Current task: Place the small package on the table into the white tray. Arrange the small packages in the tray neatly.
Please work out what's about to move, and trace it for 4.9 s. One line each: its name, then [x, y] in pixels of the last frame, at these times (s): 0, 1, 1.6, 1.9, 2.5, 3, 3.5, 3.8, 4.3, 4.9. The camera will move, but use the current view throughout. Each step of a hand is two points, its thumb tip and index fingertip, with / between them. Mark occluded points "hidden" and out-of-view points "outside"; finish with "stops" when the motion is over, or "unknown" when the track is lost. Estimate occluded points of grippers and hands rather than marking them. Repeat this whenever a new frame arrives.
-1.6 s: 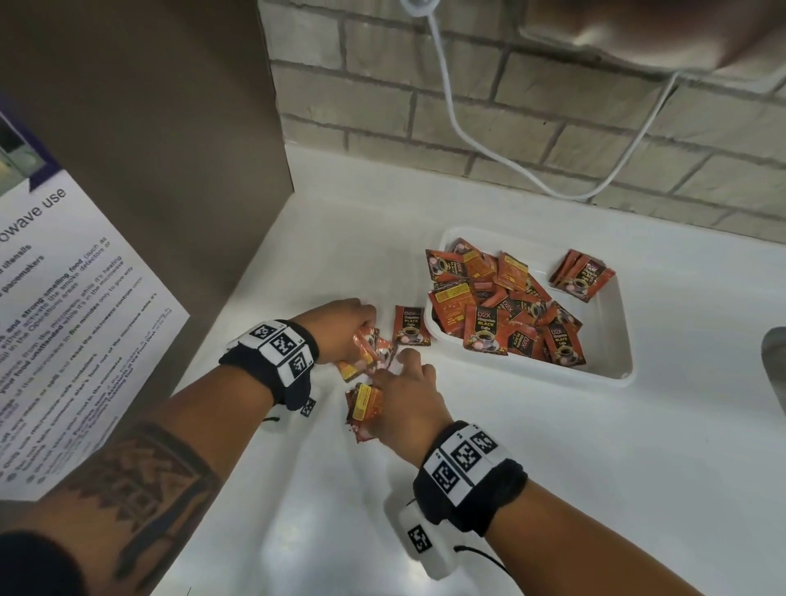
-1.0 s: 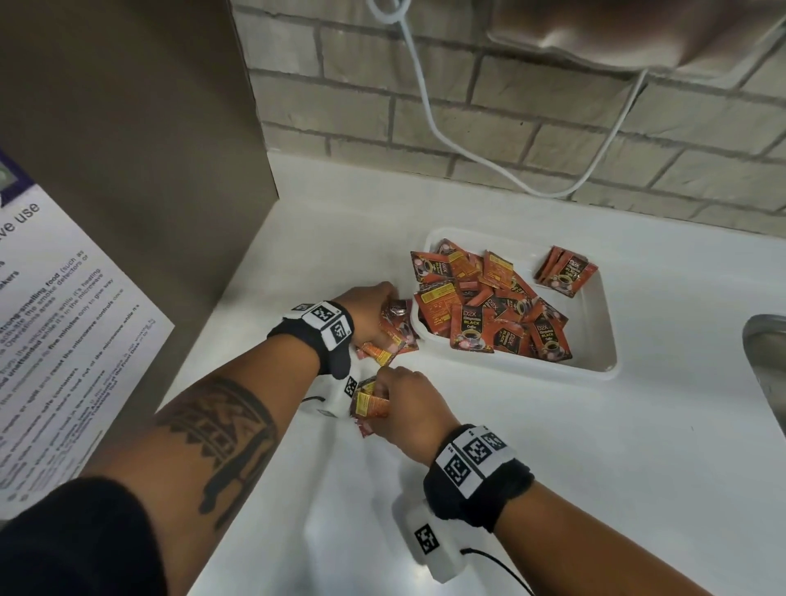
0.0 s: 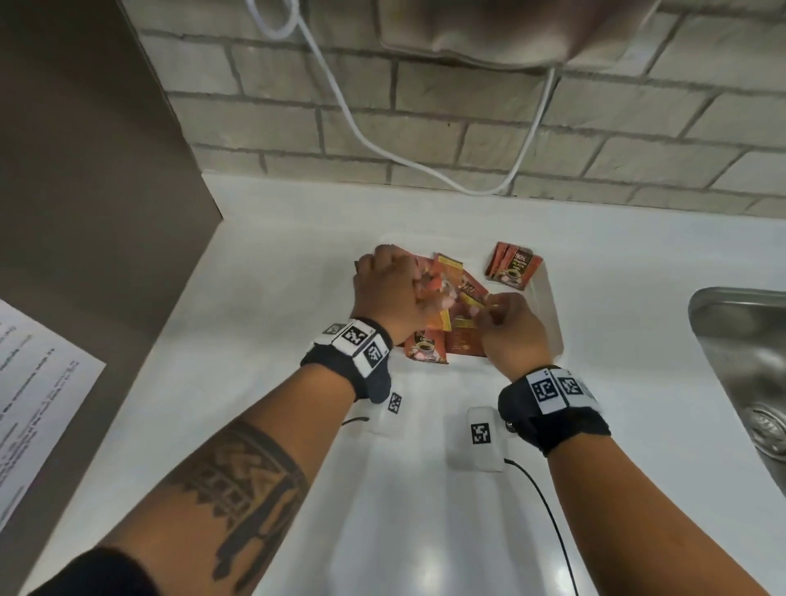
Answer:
white plastic tray: [467, 305] [464, 364] [448, 373] [446, 373] [451, 370] stops
orange coffee sachet: hidden [428, 469] [430, 483] [427, 496] [423, 424] hidden hidden hidden hidden hidden
left hand: [447, 294]/[416, 276] [415, 430]/[377, 347] [380, 558]/[414, 502] [381, 542]/[399, 533] [398, 403]/[402, 401] [422, 390]/[393, 327] [435, 420]/[411, 337] [422, 420]/[411, 350] [431, 417]/[413, 350] [429, 407]/[410, 351]
right hand: [476, 305]/[491, 302] [570, 400]/[571, 358] [561, 405]/[561, 358] [559, 403]/[561, 358] [554, 402]/[562, 356] [495, 372]/[515, 339] [420, 359]/[438, 329] [405, 351]/[403, 329] [422, 338]/[434, 328] [480, 400]/[503, 382]

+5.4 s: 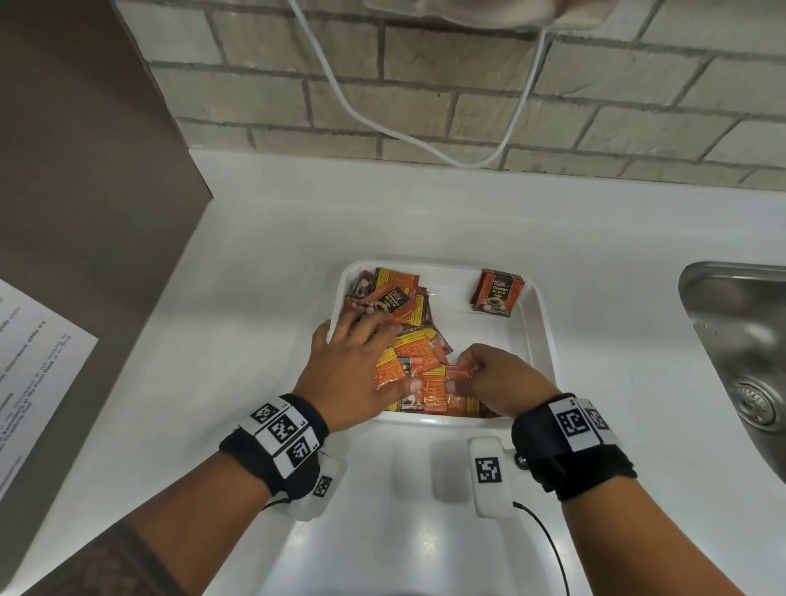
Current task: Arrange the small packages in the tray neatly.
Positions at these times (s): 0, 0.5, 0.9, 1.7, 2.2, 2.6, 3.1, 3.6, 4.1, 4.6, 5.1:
orange coffee sachet: hidden hidden hidden hidden hidden [419, 385] [435, 384] [431, 412] stops
bundle of orange coffee sachets: [463, 388] [495, 362] [468, 358] [477, 303] [445, 288] [419, 273] [421, 286] [431, 310] [417, 311] [418, 325] [438, 316]
pair of joined orange sachets: hidden hidden hidden hidden hidden hidden hidden [472, 362] [501, 332] [513, 328] [464, 307]
left hand: [419, 379]/[401, 327] [424, 383]/[407, 325] [423, 384]/[410, 327] [458, 298]/[439, 256] [450, 293]/[464, 263] [423, 276]/[432, 251] [425, 292]/[430, 267] [434, 316]/[443, 288] [415, 319]/[432, 279] [420, 333]/[439, 294] [448, 290]/[474, 287]
right hand: [446, 384]/[454, 373] [488, 352]/[492, 335] [462, 351]/[465, 335] [479, 286]/[476, 277] [473, 271]/[476, 267] [441, 360]/[462, 377] [446, 347]/[451, 360] [481, 342]/[485, 352] [515, 314]/[519, 319] [530, 311]/[535, 315] [478, 292]/[477, 294]

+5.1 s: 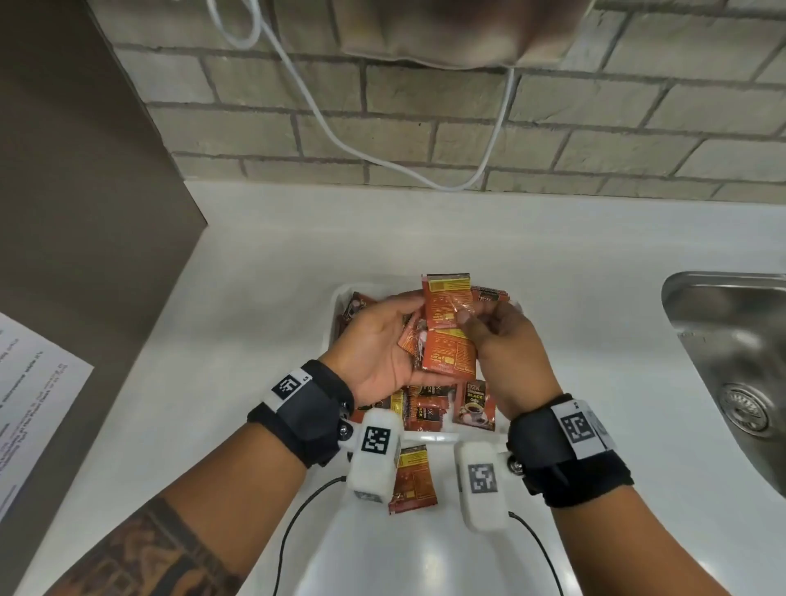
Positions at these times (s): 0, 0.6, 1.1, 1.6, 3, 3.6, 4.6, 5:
orange coffee sachet: [413, 479] [404, 481] [405, 481] [412, 419] hidden hidden hidden hidden
bundle of orange coffee sachets: [424, 334] [392, 327] [395, 327] [397, 316] [404, 313] [417, 317] [433, 314] [429, 316]
left hand: [432, 309]/[457, 304] [402, 325]/[404, 296] [403, 326]/[407, 298] [404, 315]/[404, 283] [419, 316]/[418, 281] [445, 323]/[431, 288] [450, 312]/[439, 278] [437, 284]/[442, 280]
right hand: [461, 309]/[461, 311] [411, 482]/[397, 464] [432, 490]/[400, 465] [402, 437]/[393, 422] [510, 314]/[504, 289] [448, 302]/[452, 292] [511, 273]/[474, 295] [458, 329]/[457, 294]

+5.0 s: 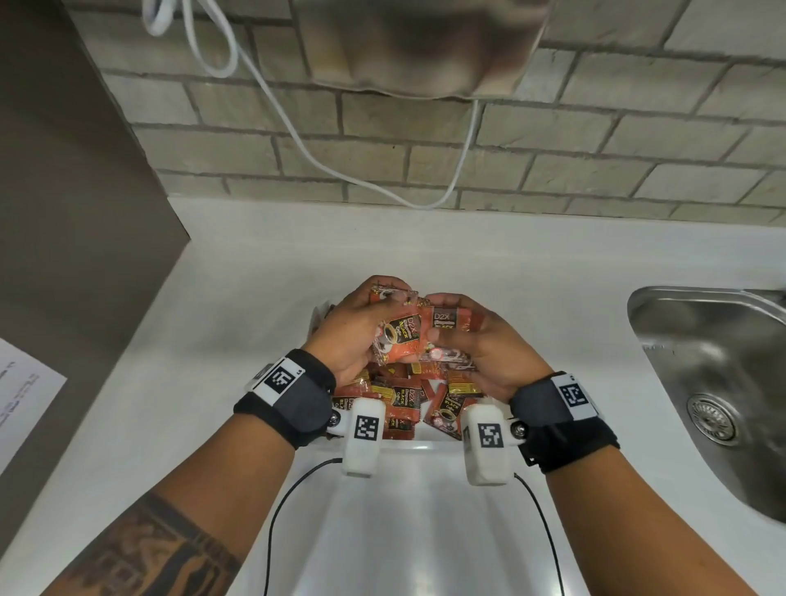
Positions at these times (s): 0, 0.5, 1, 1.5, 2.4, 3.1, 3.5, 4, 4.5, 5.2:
bundle of orange coffee sachets: [398, 327] [392, 314] [381, 314] [389, 311] [399, 318] [403, 313] [419, 333] [400, 313] [420, 331] [437, 341]
left hand: [405, 296]/[411, 292] [391, 288]/[394, 278] [409, 304]/[390, 282] [405, 322]/[392, 284] [397, 291]/[404, 293] [415, 320]/[412, 292] [428, 341]/[434, 308] [393, 306]/[407, 279] [430, 332]/[423, 308] [437, 366]/[438, 335]
right hand: [424, 339]/[425, 305] [409, 323]/[423, 304] [444, 304]/[441, 279] [426, 313]/[430, 294] [428, 325]/[435, 308] [455, 310]/[449, 288] [422, 348]/[418, 324] [431, 347]/[422, 320] [407, 362]/[412, 321] [416, 343]/[410, 345]

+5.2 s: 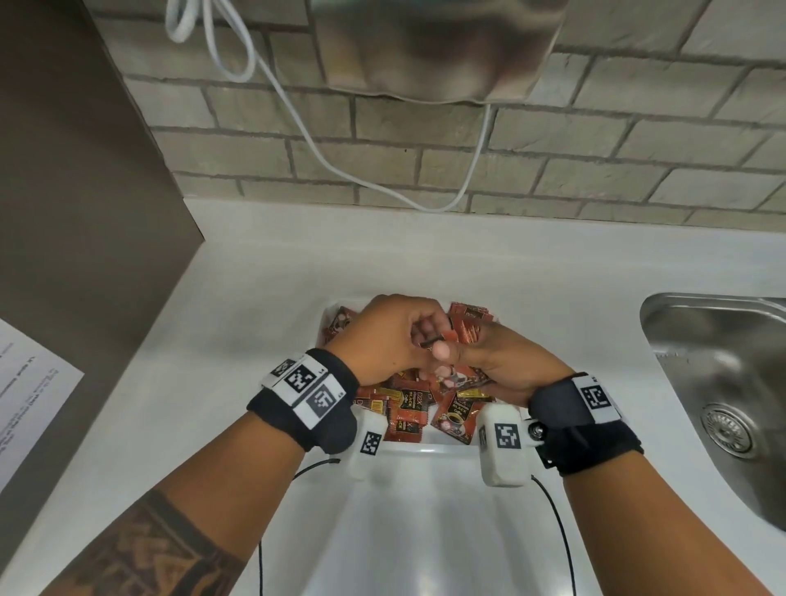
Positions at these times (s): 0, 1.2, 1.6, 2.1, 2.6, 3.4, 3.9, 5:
bundle of orange coffee sachets: [446, 344] [469, 311] [465, 280] [465, 297] [456, 312] [421, 326] [369, 317] [253, 304]
small stack of orange sachets: [468, 318] [468, 318] [468, 318] [468, 318] [468, 318] [469, 327] [459, 328] [364, 325]
left hand: [446, 369]/[448, 338] [474, 347]/[492, 258] [492, 279]/[504, 240] [477, 309]/[487, 255] [472, 312]/[471, 286] [445, 348]/[436, 324] [387, 332]/[383, 314] [270, 315]/[270, 305]
right hand: [425, 346]/[419, 348] [465, 311]/[473, 276] [471, 291]/[467, 252] [468, 301]/[477, 260] [478, 302]/[477, 282] [480, 320]/[481, 320] [475, 325]/[467, 324] [385, 322]/[377, 324]

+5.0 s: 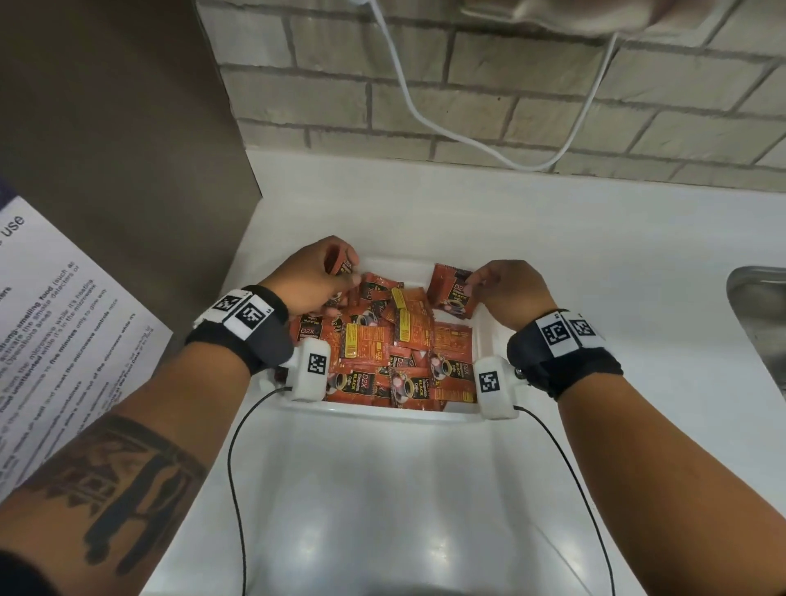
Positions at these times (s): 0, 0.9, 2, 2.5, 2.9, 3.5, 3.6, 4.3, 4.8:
bundle of orange coffee sachets: [340, 265] [444, 304] [419, 275] [439, 311] [439, 312] [436, 295] [438, 290] [426, 312] [436, 323]
left hand: [358, 277]/[357, 267] [448, 327]/[438, 330] [443, 302]/[439, 284] [456, 336]/[439, 346] [456, 329]/[445, 338] [460, 311]/[459, 304] [466, 307]/[461, 296] [457, 316]/[442, 327] [466, 323]/[456, 334]
right hand: [474, 288]/[468, 290] [467, 281]/[468, 267] [468, 269]/[473, 266] [468, 282]/[463, 285] [465, 282]/[461, 272] [454, 278]/[459, 281] [454, 287]/[457, 279] [471, 279]/[466, 281] [471, 283]/[459, 275]

